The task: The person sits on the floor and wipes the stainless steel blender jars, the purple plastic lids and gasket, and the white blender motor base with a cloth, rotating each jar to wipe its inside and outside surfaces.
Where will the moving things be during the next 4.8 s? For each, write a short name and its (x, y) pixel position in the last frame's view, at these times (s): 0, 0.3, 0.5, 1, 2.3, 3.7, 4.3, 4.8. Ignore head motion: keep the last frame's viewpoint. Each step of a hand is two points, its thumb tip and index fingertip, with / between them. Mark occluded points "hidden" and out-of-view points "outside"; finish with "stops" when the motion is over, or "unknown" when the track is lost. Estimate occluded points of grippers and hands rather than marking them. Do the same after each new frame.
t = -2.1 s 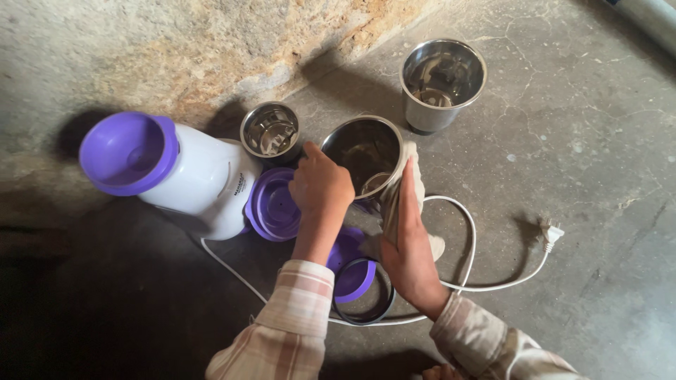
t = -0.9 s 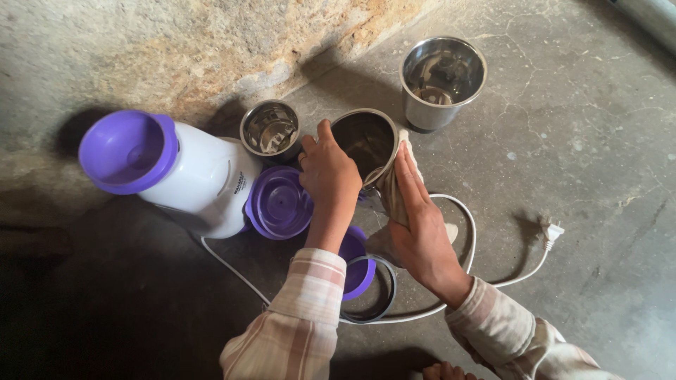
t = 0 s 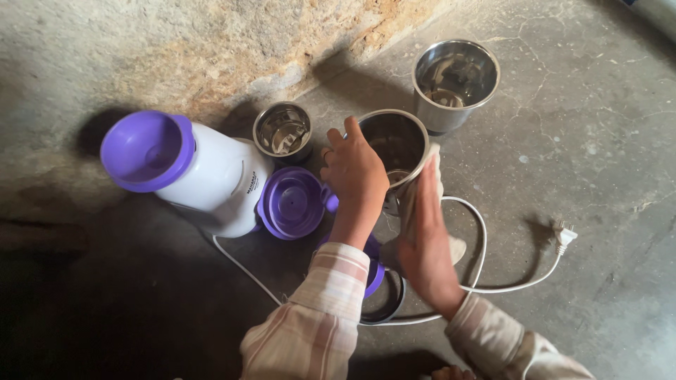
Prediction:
steel blender jar with purple handle: (393, 156) (398, 167) (399, 162) (403, 159) (416, 174) (424, 188) (407, 169) (407, 182)
beige wiping cloth: (420, 211) (428, 230) (422, 235) (445, 203) (469, 203) (472, 222) (470, 258) (465, 199)
left hand: (366, 157)/(351, 124) (369, 152)/(371, 121) (367, 148)/(362, 119) (369, 147)/(361, 115) (384, 166)/(399, 118) (394, 169)/(394, 149) (375, 160)/(377, 134) (386, 161)/(386, 150)
right hand: (412, 229)/(426, 161) (432, 192)/(423, 143) (425, 206)/(426, 155) (461, 186)/(455, 166) (445, 143)/(450, 137) (469, 181)/(478, 178) (455, 213)/(453, 206) (431, 205)/(429, 180)

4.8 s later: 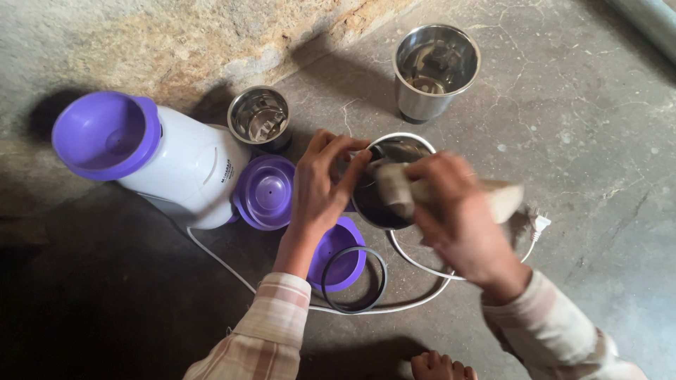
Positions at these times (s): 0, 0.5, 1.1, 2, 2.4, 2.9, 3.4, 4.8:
steel blender jar with purple handle: (387, 177) (399, 189) (392, 189) (392, 194) (402, 193) stops
beige wiping cloth: (444, 195) (420, 231) (418, 196) (437, 194) (433, 208) (435, 211) (416, 233) (437, 209)
left hand: (365, 156)/(365, 144) (388, 163)/(375, 164) (380, 168)/(370, 166) (385, 173)/(375, 165) (399, 169)/(386, 161) (399, 173)/(391, 160) (403, 168)/(409, 110) (432, 157)/(425, 161)
right hand: (409, 201)/(408, 176) (365, 241)/(381, 227) (393, 228)/(381, 223) (384, 206)/(382, 201) (382, 217)/(374, 204) (405, 237)/(380, 208) (372, 237)/(369, 223) (385, 217)/(380, 207)

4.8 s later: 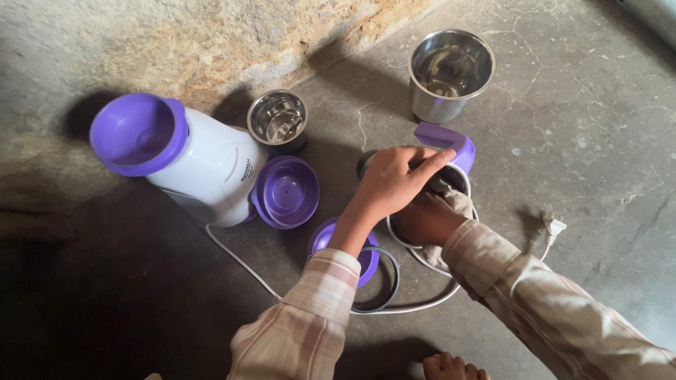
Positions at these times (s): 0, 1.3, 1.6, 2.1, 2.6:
steel blender jar with purple handle: (423, 192) (390, 196) (396, 196) (402, 198) (400, 190)
beige wiping cloth: (450, 209) (423, 196) (433, 193) (565, 230) (504, 217)
left hand: (449, 155)/(441, 160) (402, 149)/(387, 172) (411, 150)/(388, 171) (423, 152)/(394, 177) (413, 136)/(381, 166)
right hand: (398, 216)/(393, 207) (368, 199)/(368, 197) (400, 227)/(400, 228) (511, 259)/(501, 225) (504, 182)/(513, 179)

